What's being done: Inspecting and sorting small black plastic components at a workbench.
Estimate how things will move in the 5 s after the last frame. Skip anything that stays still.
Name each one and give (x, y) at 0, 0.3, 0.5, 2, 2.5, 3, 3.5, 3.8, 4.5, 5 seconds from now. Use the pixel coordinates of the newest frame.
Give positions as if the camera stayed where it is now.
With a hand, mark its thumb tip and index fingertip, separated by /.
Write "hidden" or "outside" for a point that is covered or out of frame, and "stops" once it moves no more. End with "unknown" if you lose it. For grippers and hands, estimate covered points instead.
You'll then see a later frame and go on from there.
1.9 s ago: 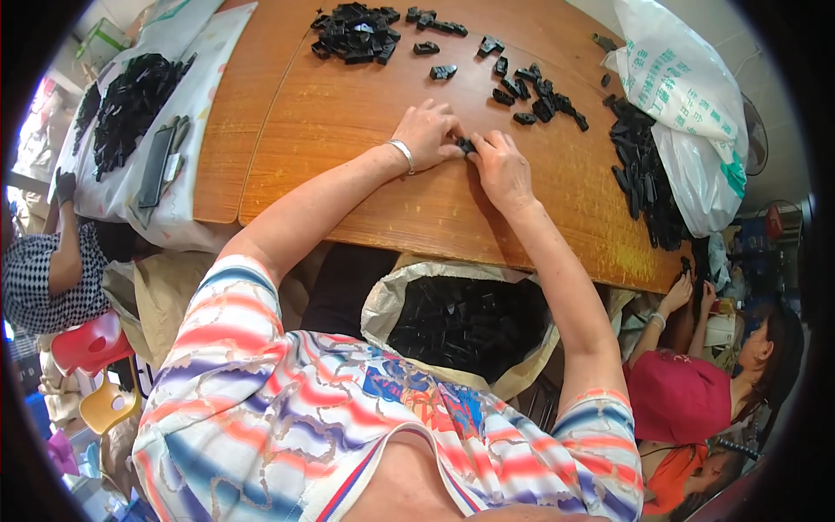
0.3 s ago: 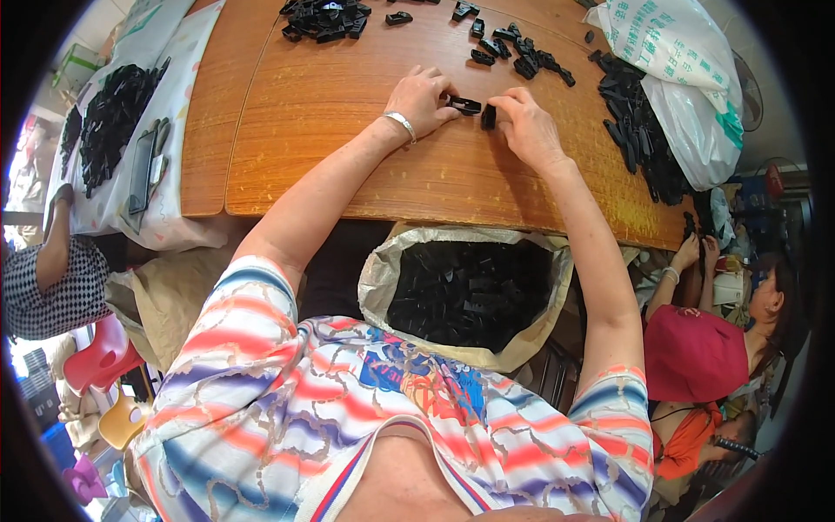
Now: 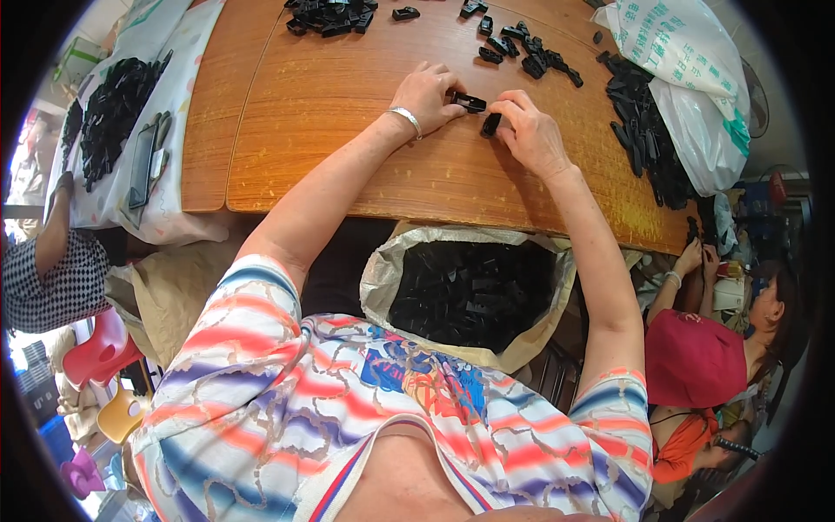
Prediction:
small black plastic insert: (491, 124) (495, 124) (482, 98) hidden hidden hidden hidden hidden hidden hidden
small black plastic insert: (491, 55) (491, 55) (491, 55) (491, 55) (491, 55) (491, 55) (491, 55) (491, 55) (501, 94) (493, 144)
left hand: (461, 106)/(458, 92) (461, 107)/(460, 93) (461, 106)/(459, 92) (477, 304)/(513, 275) (435, 318)/(485, 300) (425, 328)/(468, 314) (359, 45)/(353, 13) (381, 25)/(369, 1) (448, 103)/(448, 89) (448, 113)/(448, 99)
right hand: (503, 130)/(494, 109) (496, 129)/(493, 112) (478, 107)/(482, 94) (500, 294)/(521, 269) (495, 324)/(517, 293) (486, 339)/(497, 299) (501, 252)/(502, 233) (496, 177)/(495, 171) (498, 106)/(512, 103) (500, 140)/(497, 129)

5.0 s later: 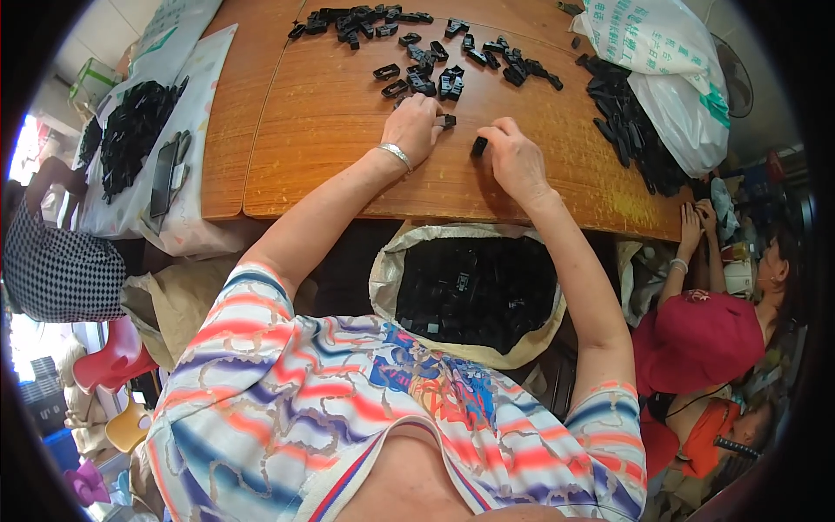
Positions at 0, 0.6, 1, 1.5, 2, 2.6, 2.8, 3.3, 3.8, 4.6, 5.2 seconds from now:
black plastic open frame: (445, 121) (444, 142) (440, 140) (473, 235) hidden hidden hidden hidden hidden hidden hidden
small black plastic insert: (479, 146) (468, 135) (452, 140) hidden hidden hidden hidden hidden hidden hidden hidden
black plastic open frame: hidden (410, 102) (410, 102) (425, 115) (439, 129) (442, 149) (443, 149) (445, 148) (435, 148) hidden hidden
small black plastic insert: hidden hidden hidden hidden hidden (494, 123) (488, 131) (479, 134) (443, 151) hidden hidden
black plastic open frame: (394, 89) (394, 89) (394, 89) (394, 89) (394, 89) (394, 89) (394, 89) (394, 89) (394, 89) (412, 114) (427, 135)
left hand: (439, 126)/(438, 113) (438, 149)/(438, 130) (435, 147)/(432, 132) (420, 106)/(412, 96) (437, 136)/(435, 120) (427, 158)/(430, 134) (431, 156)/(432, 135) (432, 156)/(431, 138) (430, 154)/(429, 138) (396, 108)/(403, 106) (427, 149)/(432, 127)
right hand: (487, 145)/(484, 135) (467, 143)/(472, 131) (451, 146)/(450, 136) (477, 244)/(476, 225) (520, 97)/(519, 88) (484, 118)/(498, 126) (484, 122)/(502, 141) (478, 144)/(478, 130) (447, 157)/(442, 144) (515, 146)/(514, 141) (513, 99)/(513, 93)

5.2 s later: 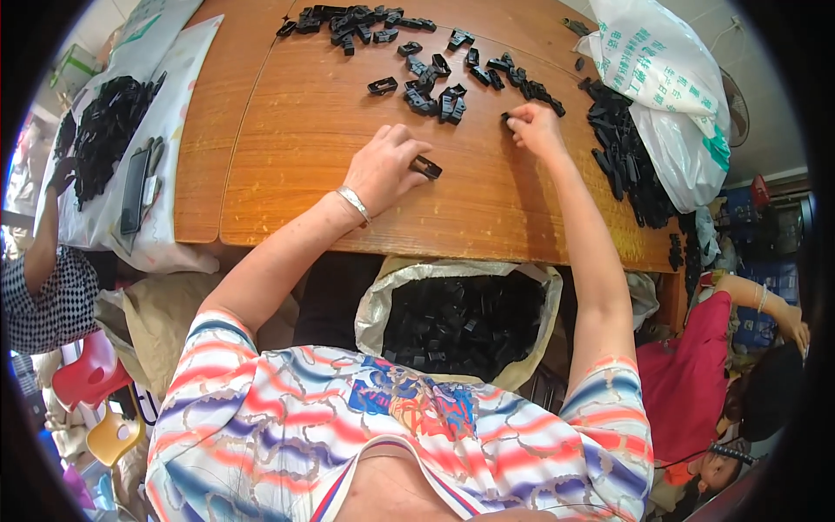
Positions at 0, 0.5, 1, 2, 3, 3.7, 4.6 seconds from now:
small black plastic insert: (509, 120) (485, 153) (435, 162) hidden hidden hidden hidden
black plastic open frame: hidden hidden hidden (422, 129) (447, 179) (443, 176) hidden
small black plastic insert: hidden hidden hidden hidden (484, 172) (457, 177) hidden
left hand: (421, 175)/(428, 151) (416, 165)/(415, 149) (413, 167)/(411, 152) (414, 133)/(410, 118) (433, 182)/(436, 161) (433, 181)/(433, 166) (414, 104)/(425, 90)
right hand: (511, 121)/(512, 114) (485, 159)/(488, 145) (433, 170)/(434, 157) (519, 154)/(519, 149) (494, 169)/(494, 157) (460, 182)/(458, 170) (464, 314)/(465, 297)

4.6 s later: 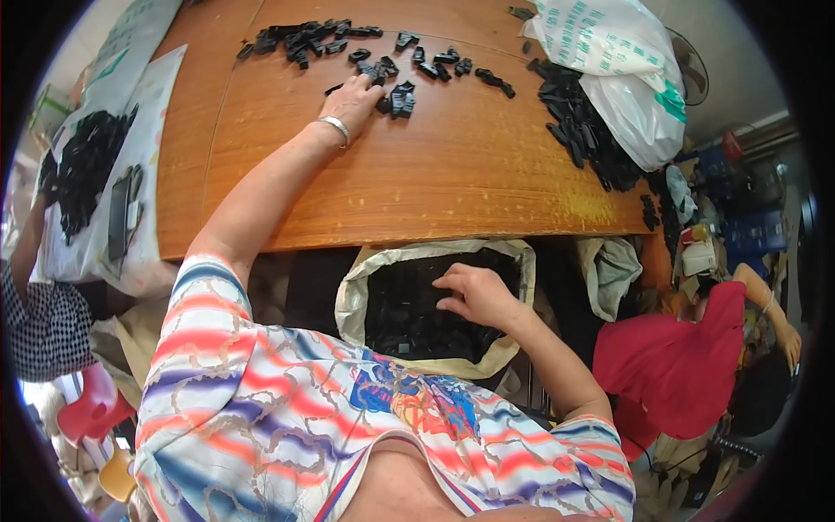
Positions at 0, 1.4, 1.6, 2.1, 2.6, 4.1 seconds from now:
black plastic open frame: (384, 104) (414, 177) (409, 177) (409, 177) hidden hidden
small black plastic insert: hidden (456, 167) (421, 173) (415, 181) hidden hidden
black plastic open frame: hidden hidden hidden hidden (406, 88) (404, 160)
left hand: (373, 105)/(382, 91) (402, 181)/(406, 159) (396, 181)/(398, 163) (399, 180)/(399, 164) (392, 105)/(403, 96) (392, 165)/(390, 150)
right hand: (444, 297)/(441, 280) (458, 177)/(458, 165) (426, 182)/(423, 169) (420, 188)/(414, 165) (443, 286)/(440, 270) (445, 166)/(443, 152)

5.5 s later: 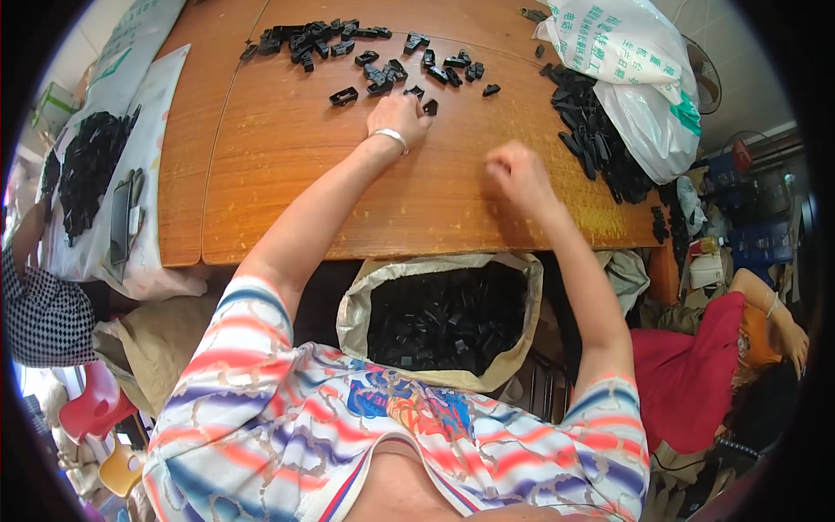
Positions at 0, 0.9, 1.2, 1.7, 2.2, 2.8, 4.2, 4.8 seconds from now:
black plastic open frame: (429, 108) (417, 175) (418, 176) (410, 175) (423, 195) hidden hidden hidden
small black plastic insert: (491, 90) (471, 166) (469, 167) (420, 178) hidden hidden hidden hidden
black plastic open frame: (414, 93) (414, 93) (414, 93) (414, 93) (414, 93) (425, 93) (409, 157) (416, 168)
small black plastic insert: hidden hidden hidden hidden hidden hidden (423, 153) (428, 170)
left hand: (427, 120)/(413, 119) (403, 182)/(400, 163) (404, 181)/(402, 164) (403, 180)/(402, 165) (410, 179)/(407, 165) (418, 102)/(413, 86) (399, 165)/(398, 148) (403, 164)/(403, 152)
right hand: (489, 166)/(486, 162) (473, 152)/(479, 145) (477, 171)/(474, 154) (426, 182)/(423, 167) (435, 206)/(429, 189) (460, 139)/(457, 135) (423, 160)/(421, 149) (426, 180)/(423, 166)

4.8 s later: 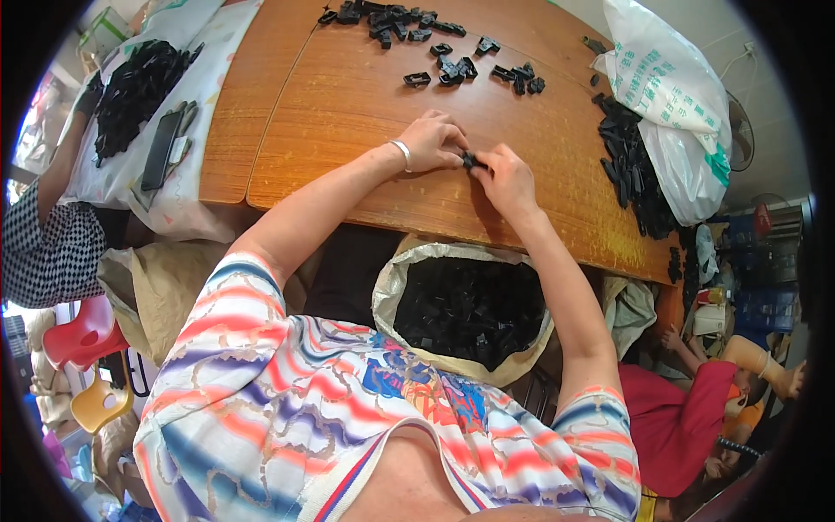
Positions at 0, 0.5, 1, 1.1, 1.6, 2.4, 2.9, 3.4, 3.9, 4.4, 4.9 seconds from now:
black plastic open frame: (416, 80) (429, 96) (464, 136) (459, 135) (455, 133) (466, 201) stops
small black plastic insert: hidden (516, 84) (522, 87) (504, 91) (467, 134) hidden hidden hidden hidden hidden hidden
black plastic open frame: hidden hidden hidden hidden hidden hidden hidden (491, 81) (482, 138) (481, 142) (474, 145)
small black plastic insert: hidden hidden hidden hidden (530, 84) (530, 84) (531, 86) (524, 91) (499, 147) (502, 145) (489, 146)
left hand: (456, 154)/(457, 143) (424, 101)/(425, 89) (449, 141)/(451, 127) (446, 141)/(448, 127) (447, 140)/(448, 127) (459, 78)/(454, 73) (478, 84)/(473, 70) (490, 88)/(486, 79) (470, 145)/(467, 128) (478, 146)/(469, 131) (470, 154)/(471, 137)
right hand: (475, 174)/(475, 160) (500, 198)/(501, 192) (514, 89)/(522, 88) (502, 100)/(507, 93) (463, 143)/(463, 127) (468, 216)/(468, 197) (528, 97)/(530, 93) (524, 93)/(529, 91) (499, 153)/(510, 155) (499, 152)/(505, 141) (485, 153)/(489, 141)

